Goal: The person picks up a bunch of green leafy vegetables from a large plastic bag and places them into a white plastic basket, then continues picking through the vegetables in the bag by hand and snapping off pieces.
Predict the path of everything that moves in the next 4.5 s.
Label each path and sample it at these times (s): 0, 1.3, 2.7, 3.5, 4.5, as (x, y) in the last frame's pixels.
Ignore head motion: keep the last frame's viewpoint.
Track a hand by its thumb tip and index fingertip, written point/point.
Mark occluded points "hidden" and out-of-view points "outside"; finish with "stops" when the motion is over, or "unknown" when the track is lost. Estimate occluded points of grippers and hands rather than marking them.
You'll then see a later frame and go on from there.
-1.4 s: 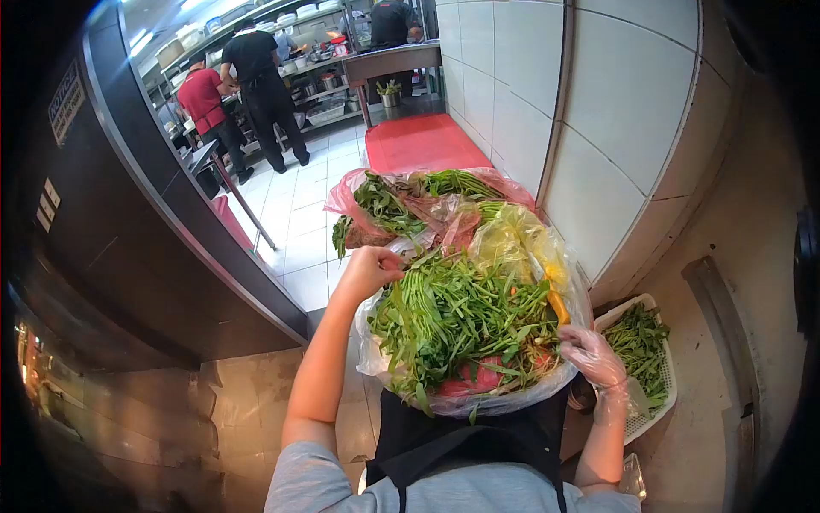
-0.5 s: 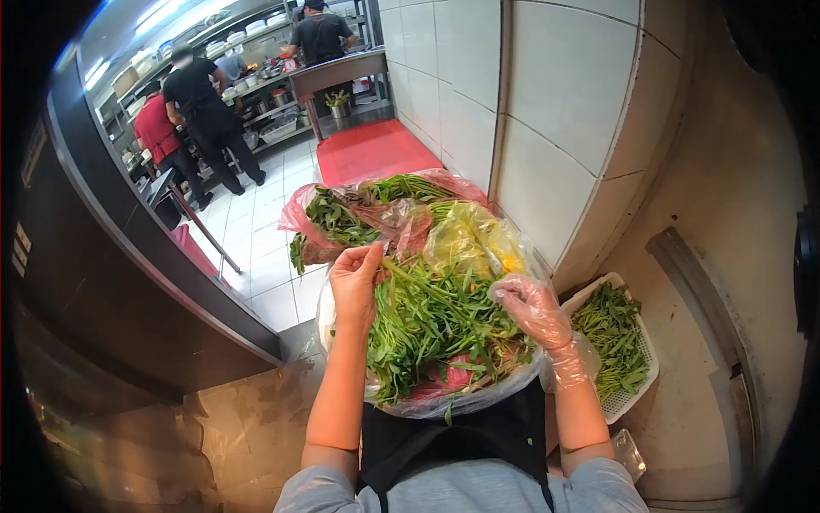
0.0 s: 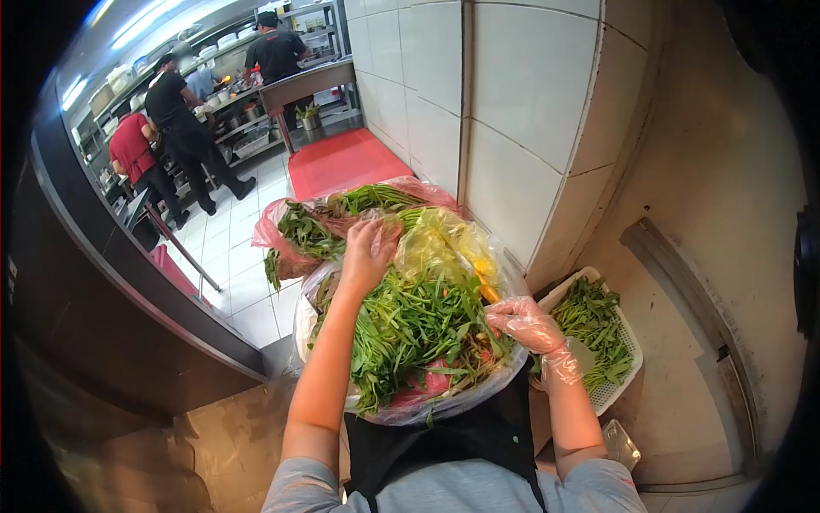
left hand: (389, 243)/(380, 220) (401, 242)/(401, 226) (335, 304)/(331, 301) (333, 301)/(326, 295) (319, 269)/(310, 271)
right hand: (489, 320)/(485, 321) (508, 301)/(514, 303) (448, 357)/(451, 348) (458, 354)/(460, 347) (374, 379)/(361, 367)

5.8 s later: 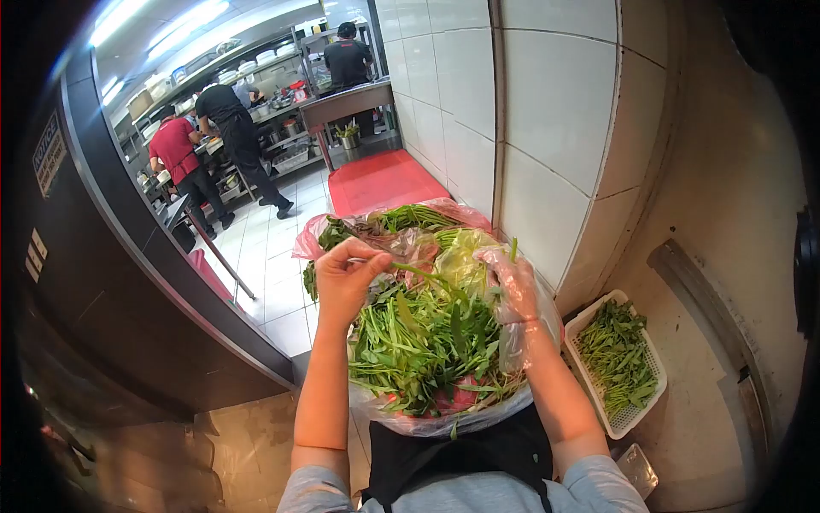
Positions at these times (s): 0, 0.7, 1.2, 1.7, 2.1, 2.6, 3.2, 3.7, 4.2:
bunch of leafy green sprigs: (510, 276) (513, 348) (526, 355) (497, 344) (480, 333) (452, 332) (506, 315) (476, 320) (496, 334)
leafy green stalk: (433, 280) (508, 323) hidden hidden hidden hidden hidden hidden hidden
leafy green stalk: hidden hidden hidden (374, 300) (393, 281) (407, 282) (416, 282) (443, 290) hidden
left hand: (388, 258)/(380, 258) (506, 302)/(500, 297) (388, 309)/(380, 304) (354, 282)/(352, 273) (349, 251)/(343, 248) (387, 265)/(381, 267) (389, 271)/(383, 268) (431, 286)/(423, 283) (459, 333)/(454, 322)
right hand: (482, 268)/(475, 263) (535, 301)/(527, 301) (547, 315)/(539, 319) (493, 326)/(497, 319) (466, 313)/(466, 305) (436, 311)/(429, 297) (524, 268)/(516, 272) (459, 310)/(460, 297) (488, 298)/(490, 283)

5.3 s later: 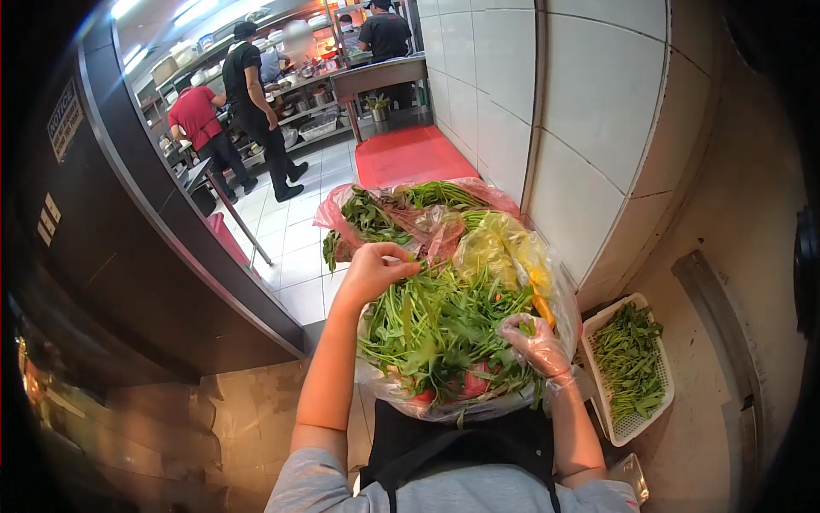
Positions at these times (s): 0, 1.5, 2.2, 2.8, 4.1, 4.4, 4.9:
bunch of leafy green sprigs: (515, 359) (548, 353) (530, 325) (521, 317) (527, 319) (528, 314) (535, 337)
leafy green stalk: (420, 292) (528, 291) (497, 275) (487, 263) (495, 274) (504, 275) hidden
left hand: (418, 270)/(409, 267) (527, 264)/(529, 262) (471, 237)/(472, 245) (457, 236)/(451, 246) (476, 264)/(465, 266) (491, 275)/(479, 273) (517, 361)/(505, 352)
right hand: (506, 330)/(506, 328) (537, 324)/(535, 316) (524, 301)/(524, 295) (520, 298)/(521, 282) (521, 298)/(518, 285) (528, 287)/(526, 281) (543, 319)/(543, 313)

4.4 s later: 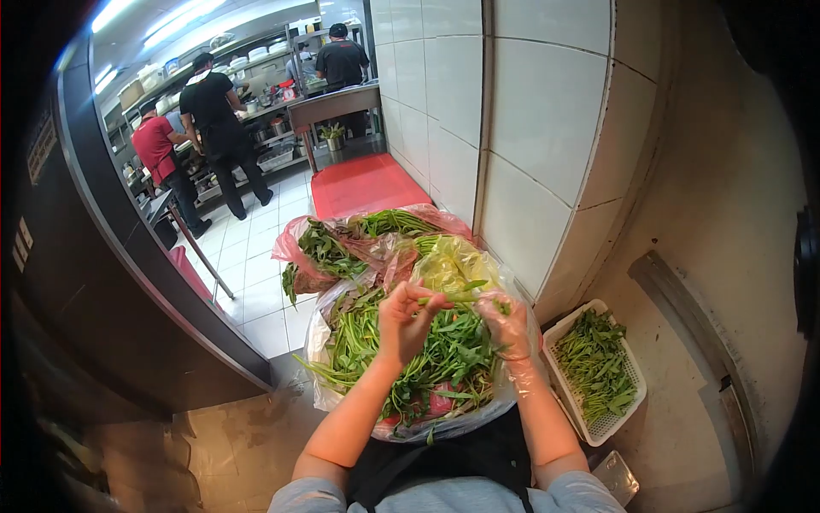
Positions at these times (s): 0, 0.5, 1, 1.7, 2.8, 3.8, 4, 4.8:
bunch of leafy green sprigs: (482, 331) (493, 352) (474, 389) (472, 385) (423, 338) hidden hidden (480, 349)
leafy green stalk: hidden hidden hidden hidden (356, 283) hidden hidden (431, 335)
left hand: (441, 297)/(430, 297) (476, 376)/(464, 369) (399, 312)/(386, 302) (350, 315)/(349, 297) (297, 242)/(298, 245) unknown
right hand: (479, 305)/(478, 300) (499, 334)/(498, 329) (472, 360)/(471, 349) (468, 356)/(471, 347) (414, 315)/(412, 301) unknown

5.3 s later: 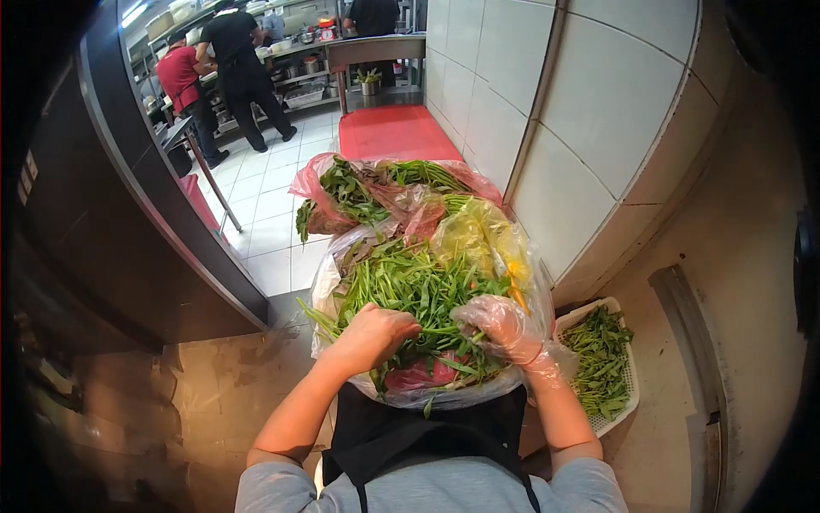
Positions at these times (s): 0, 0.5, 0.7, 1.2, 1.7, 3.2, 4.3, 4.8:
bunch of leafy green sprigs: (474, 354) (475, 367) (478, 362) (442, 388) (475, 362) (483, 357) (507, 294) (511, 303)
leafy green stalk: (438, 331) (452, 341) (448, 349) hidden hidden hidden hidden hidden
leafy green stalk: hidden hidden hidden hidden hidden (357, 237) (445, 251) (454, 260)
left hand: (414, 329)/(405, 333) (433, 343)/(428, 352) (428, 349)/(422, 354) (444, 369)/(437, 368) (485, 318)/(491, 307) (295, 201)/(292, 203) (375, 233)/(364, 211) (405, 264)/(405, 257)
right hand: (472, 333)/(464, 319) (477, 335)/(475, 333) (502, 319)/(497, 319) (450, 372)/(444, 359) (510, 327)/(502, 323) (483, 327)/(484, 323) (496, 278)/(498, 268) (523, 257)/(523, 252)

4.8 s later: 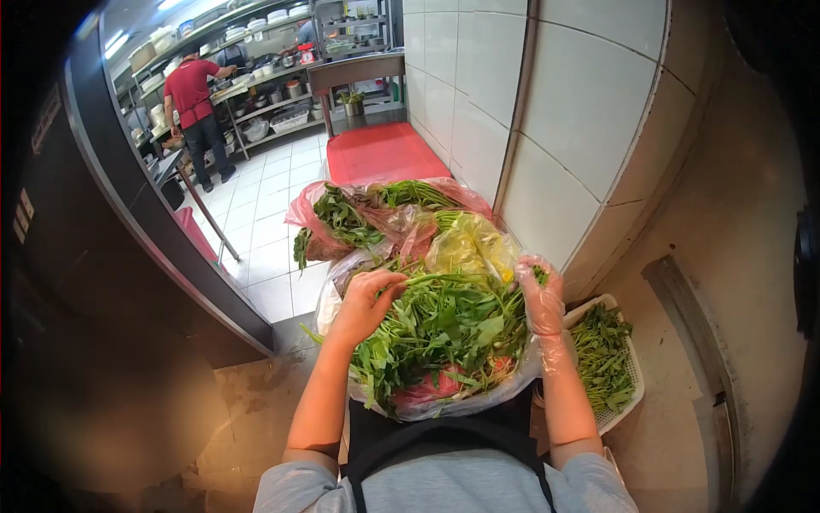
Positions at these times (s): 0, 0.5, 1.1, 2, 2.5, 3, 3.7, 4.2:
bunch of leafy green sprigs: (506, 314) (475, 321) (517, 332) (509, 362) (509, 353) (475, 323) (475, 311) (489, 307)
leafy green stalk: (448, 280) (434, 292) (473, 332) hidden hidden hidden hidden hidden
leafy green stalk: hidden hidden hidden (386, 292) (401, 259) (410, 248) (420, 253) (410, 260)
left hand: (403, 288)/(403, 280) (417, 300)/(417, 293) (452, 329)/(454, 308) (367, 277)/(363, 272) (339, 234)/(339, 235) (374, 232)/(371, 236) (398, 240)/(394, 246) (388, 252)/(382, 255)
right hand: (514, 270)/(513, 265) (464, 309)/(454, 288) (559, 293)/(553, 291) (514, 323)/(514, 315) (507, 308)/(508, 301) (443, 277)/(437, 255) (447, 270)/(442, 254) (504, 253)/(503, 252)

